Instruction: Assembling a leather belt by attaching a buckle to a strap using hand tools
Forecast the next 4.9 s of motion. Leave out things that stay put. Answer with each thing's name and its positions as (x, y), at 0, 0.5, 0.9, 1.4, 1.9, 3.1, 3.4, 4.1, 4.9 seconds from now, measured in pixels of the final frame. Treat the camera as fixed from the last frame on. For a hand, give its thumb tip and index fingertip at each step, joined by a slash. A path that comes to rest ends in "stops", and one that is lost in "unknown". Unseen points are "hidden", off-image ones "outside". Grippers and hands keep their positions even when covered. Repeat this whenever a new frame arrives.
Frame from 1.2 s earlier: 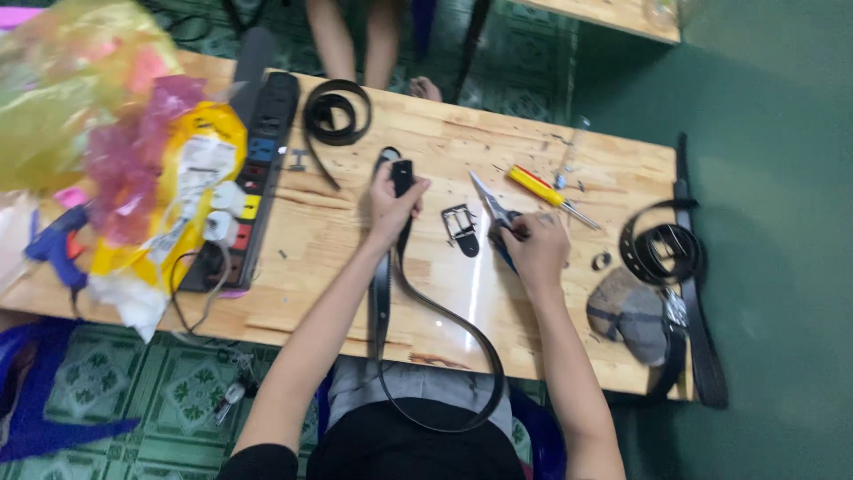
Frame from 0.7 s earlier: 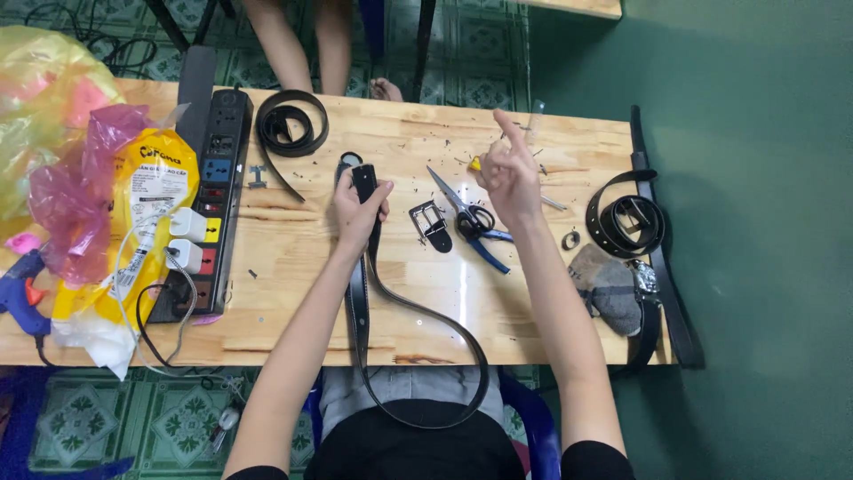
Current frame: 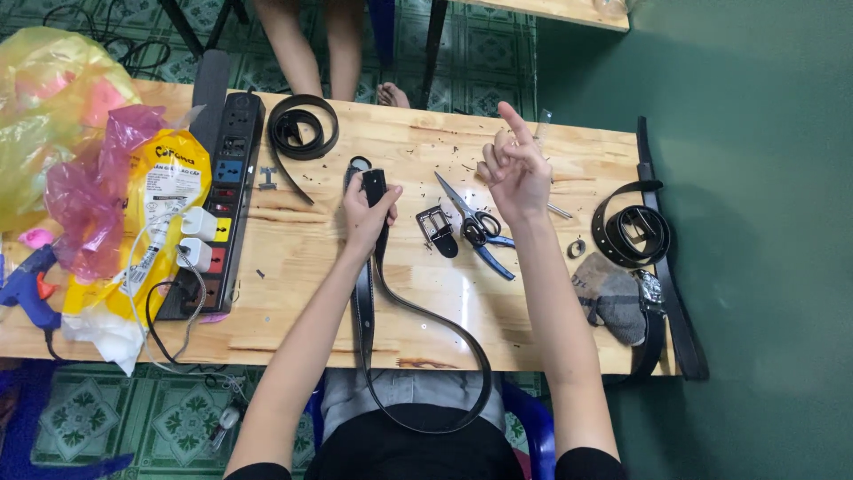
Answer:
long black leather belt strap: (464, 333) (451, 328) (449, 323) (450, 325) (452, 333) stops
left hand: (401, 188)/(384, 180) (402, 190)/(385, 178) (402, 192)/(388, 179) (402, 197)/(398, 185) (412, 208)/(400, 185) (435, 237)/(426, 201) stops
right hand: (504, 151)/(504, 102) (504, 154)/(500, 117) (486, 186)/(478, 159) (477, 212)/(467, 204) (463, 220)/(456, 217) (439, 233)/(437, 236) (436, 236)/(435, 239) (435, 240)/(435, 243) (442, 240)/(441, 242)

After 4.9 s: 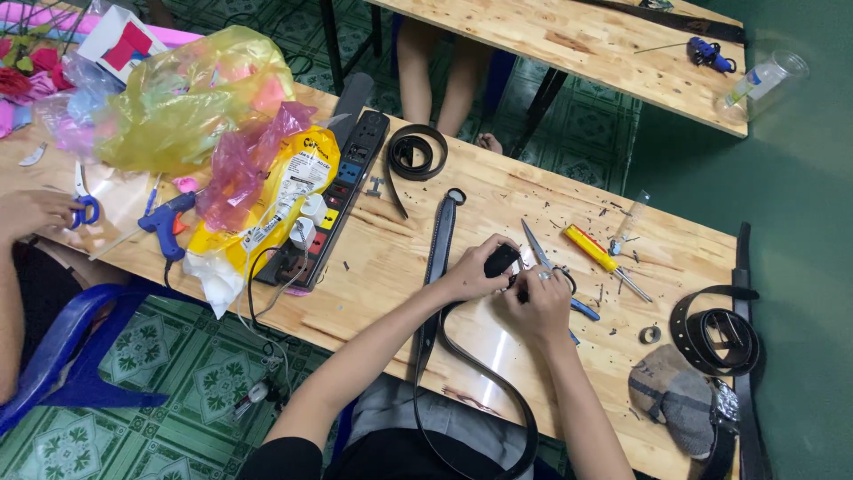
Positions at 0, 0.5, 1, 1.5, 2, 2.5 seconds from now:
left hand: (507, 278)/(518, 247) (504, 263)/(512, 239) (498, 251)/(498, 224) (513, 275)/(516, 238) (513, 285)/(519, 243) (504, 287)/(520, 253)

